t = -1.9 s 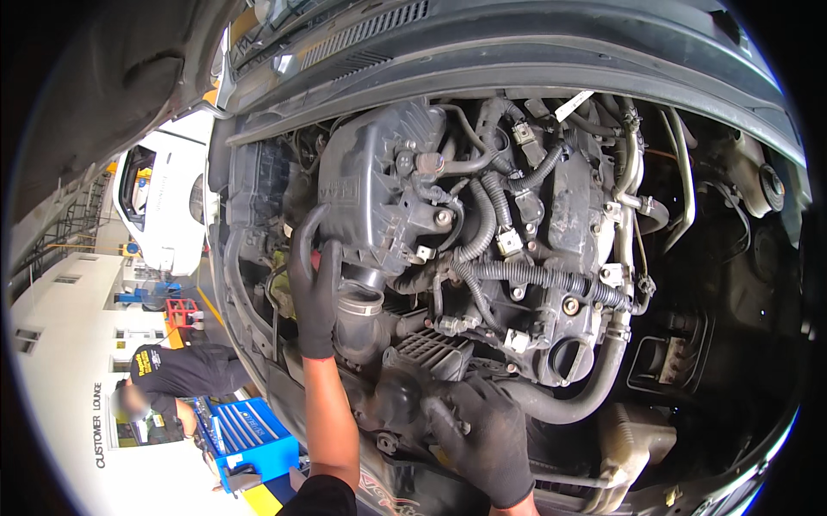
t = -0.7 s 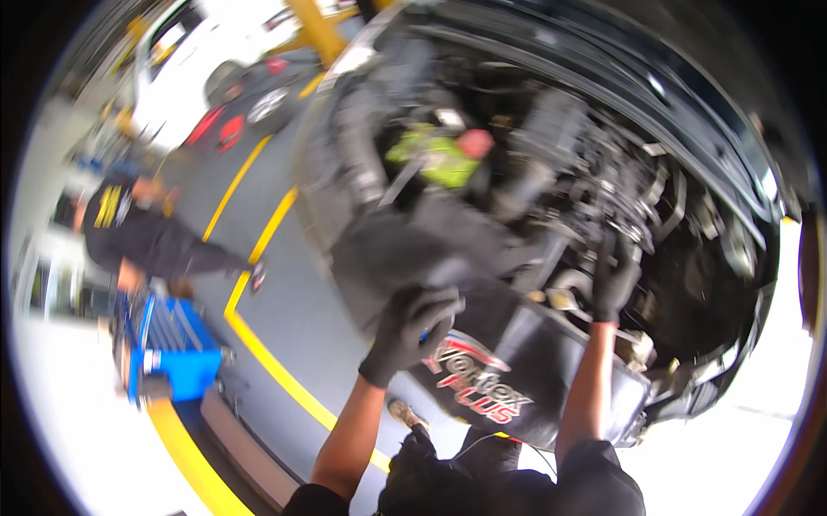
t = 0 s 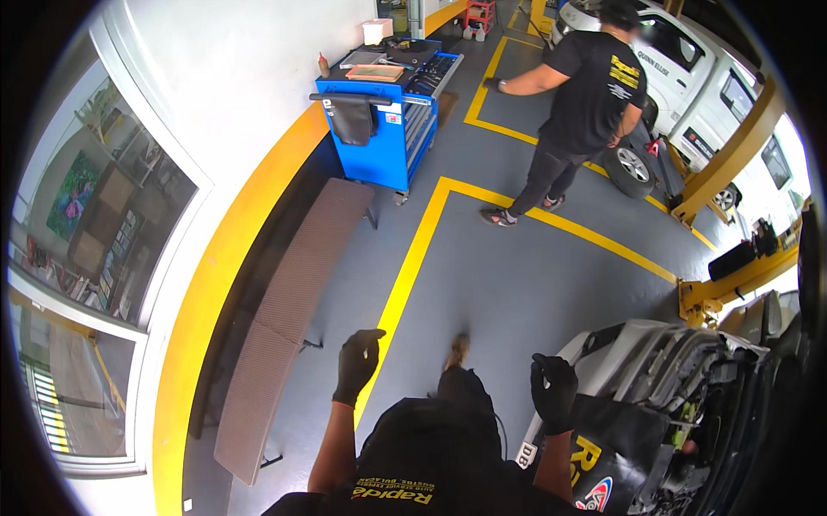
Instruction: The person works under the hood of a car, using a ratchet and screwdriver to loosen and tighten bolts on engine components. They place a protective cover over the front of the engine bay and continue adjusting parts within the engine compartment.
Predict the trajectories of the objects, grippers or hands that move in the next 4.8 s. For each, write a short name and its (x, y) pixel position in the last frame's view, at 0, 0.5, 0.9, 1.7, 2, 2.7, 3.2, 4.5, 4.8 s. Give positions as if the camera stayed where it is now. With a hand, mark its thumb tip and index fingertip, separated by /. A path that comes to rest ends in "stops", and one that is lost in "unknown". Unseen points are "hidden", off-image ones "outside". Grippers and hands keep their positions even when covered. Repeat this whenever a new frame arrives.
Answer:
ratchet wrench with blue handle: hidden (394, 62) (394, 62) (394, 56) (415, 60) (433, 235) (452, 398) outside (664, 512)
metal extension bar with socket: hidden hidden (385, 48) (383, 42) (397, 37) (462, 201) (502, 389) outside (689, 509)
left hand: (375, 341)/(381, 335) (370, 253)/(371, 251) (348, 198)/(352, 196) (344, 92)/(348, 90) (358, 42)/(361, 40) (329, 58)/(322, 52) (403, 204)/(386, 208) (682, 499)/(692, 498) (683, 488)/(696, 485)
right hand: (535, 366)/(535, 359) (468, 183)/(468, 179) (402, 80)/(404, 79) (397, 58)/(398, 56) (415, 66)/(418, 69) (423, 256)/(416, 250) (438, 402)/(447, 402) outside (678, 510)/(674, 507)

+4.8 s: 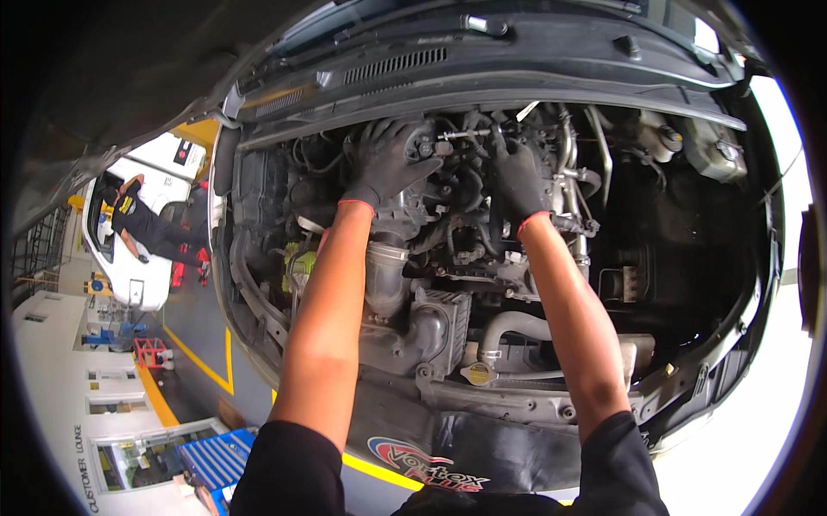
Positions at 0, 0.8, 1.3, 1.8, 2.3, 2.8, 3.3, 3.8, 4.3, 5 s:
ratchet wrench with blue handle: (501, 178) (484, 190) (494, 162) (493, 186) (467, 184) (478, 193) (505, 196) (430, 170) (505, 59) (545, 76)
metal extension bar with socket: (465, 134) (441, 133) (443, 130) (445, 135) (435, 132) (437, 131) (469, 133) (436, 132) (406, 133) (404, 123)
left hand: (439, 160)/(429, 122) (434, 164)/(425, 127) (440, 165)/(427, 130) (439, 165)/(427, 129) (432, 166)/(424, 130) (428, 156)/(422, 129) (416, 146)/(423, 127) (415, 177)/(416, 148) (403, 145)/(399, 124) (410, 152)/(412, 119)
right hand: (496, 134)/(499, 139) (481, 140)/(483, 147) (478, 130)/(464, 139) (467, 159)/(472, 159) (455, 138)/(439, 145) (466, 132)/(459, 152) (512, 132)/(496, 140) (409, 173)/(418, 187) (482, 79)/(483, 66) (418, 148)/(423, 134)

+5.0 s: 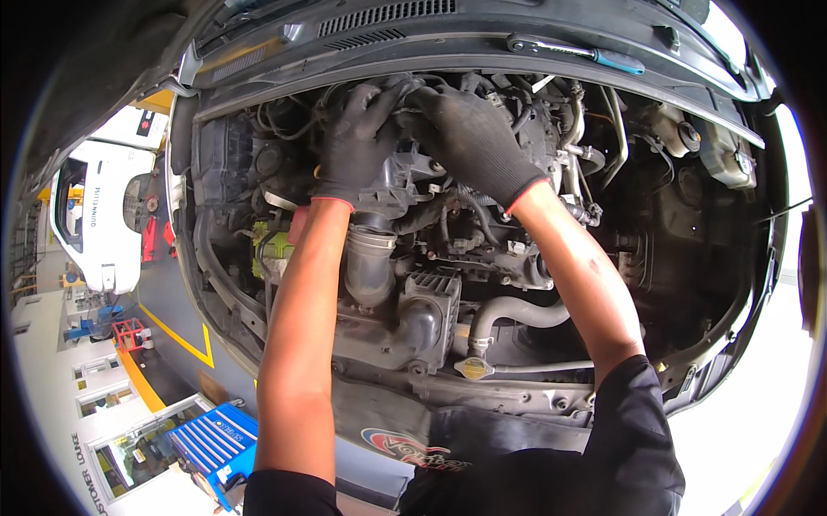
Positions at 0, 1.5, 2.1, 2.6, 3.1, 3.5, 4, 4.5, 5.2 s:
metal extension bar with socket: (404, 90) (442, 105) (449, 105) (442, 105) (442, 103) (444, 102) (441, 106) stops
right hand: (413, 117)/(418, 99) (434, 119)/(432, 101) (446, 103)/(435, 86) (451, 107)/(437, 95) (451, 109)/(442, 98) (449, 114)/(439, 98) (446, 113)/(427, 91) (442, 114)/(437, 96) (439, 104)/(431, 93)

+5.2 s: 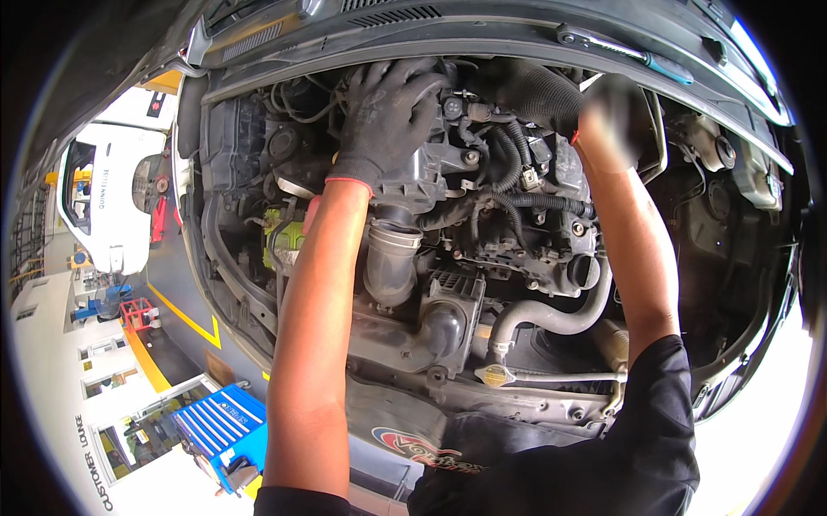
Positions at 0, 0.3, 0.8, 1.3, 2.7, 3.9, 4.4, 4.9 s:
left hand: (434, 97)/(441, 77) (434, 97)/(442, 78) (433, 98)/(444, 81) (437, 96)/(446, 78) (434, 97)/(436, 78) (447, 111)/(442, 60) (448, 116)/(435, 51) (449, 114)/(437, 52)
right hand: (471, 92)/(462, 79) (468, 82)/(462, 74) (481, 106)/(473, 89) (474, 111)/(467, 78) (464, 106)/(455, 91) (478, 90)/(476, 88) (461, 95)/(457, 89) (480, 100)/(476, 82)

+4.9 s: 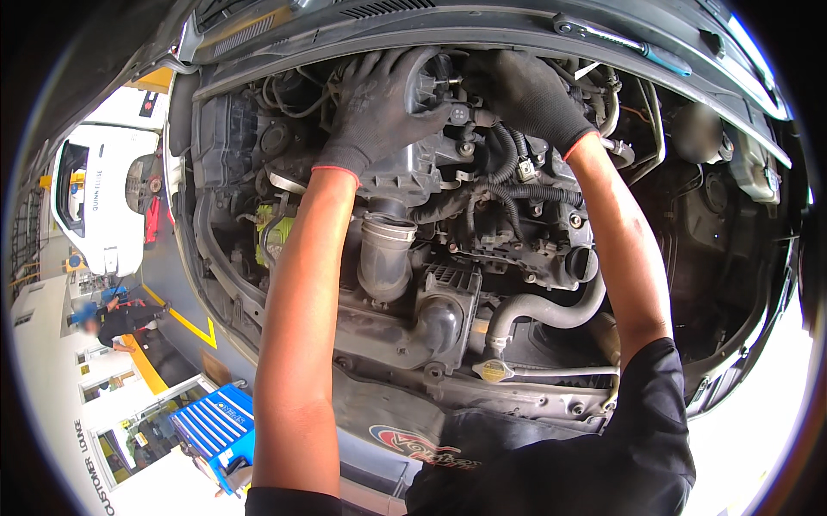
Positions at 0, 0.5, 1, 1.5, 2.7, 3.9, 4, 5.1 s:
metal extension bar with socket: (454, 81) (460, 82) (468, 82) (458, 83) (467, 86) (473, 75) (480, 74) (485, 368)
left hand: (442, 106)/(429, 44) (444, 104)/(430, 44) (444, 103)/(428, 44) (442, 102)/(431, 44) (439, 103)/(430, 48) (417, 83)/(410, 45) (414, 79)/(408, 44) (442, 130)/(383, 63)
right hand: (473, 91)/(469, 73) (471, 95)/(468, 75) (473, 82)/(472, 71) (473, 87)/(477, 71) (473, 71)/(473, 54) (487, 74)/(486, 65) (489, 75)/(490, 67) (472, 367)/(488, 358)

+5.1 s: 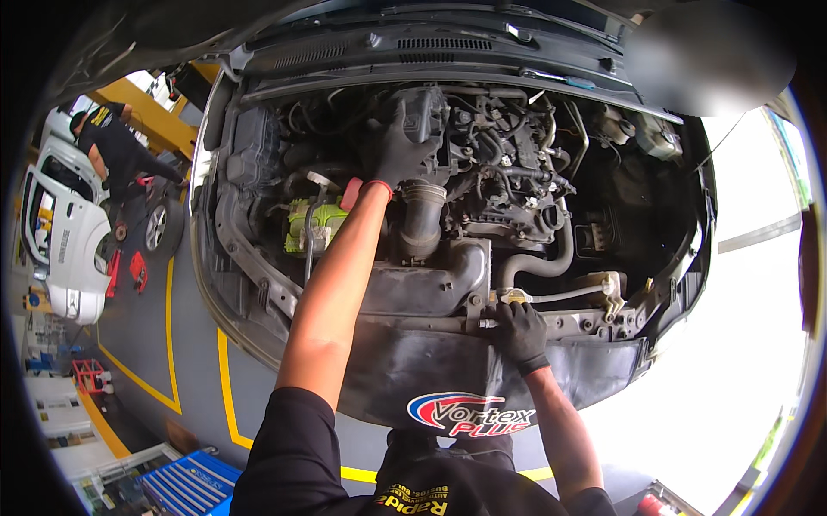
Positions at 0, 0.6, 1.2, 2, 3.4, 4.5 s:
ratchet wrench with blue handle: (560, 79) (560, 79) (560, 79) (546, 66) (292, 407) (164, 514)
metal extension bar with socket: (490, 324) (488, 326) (484, 322) hidden hidden outside
left hand: (429, 144)/(387, 98) (422, 140)/(382, 102) (414, 140)/(379, 115) (351, 333)/(342, 319) (279, 441)/(276, 433) outside
right hand: (478, 328)/(490, 313) (478, 329)/(490, 309) (475, 325)/(484, 308) (538, 70)/(534, 61) (322, 429)/(307, 415) (167, 511)/(169, 511)

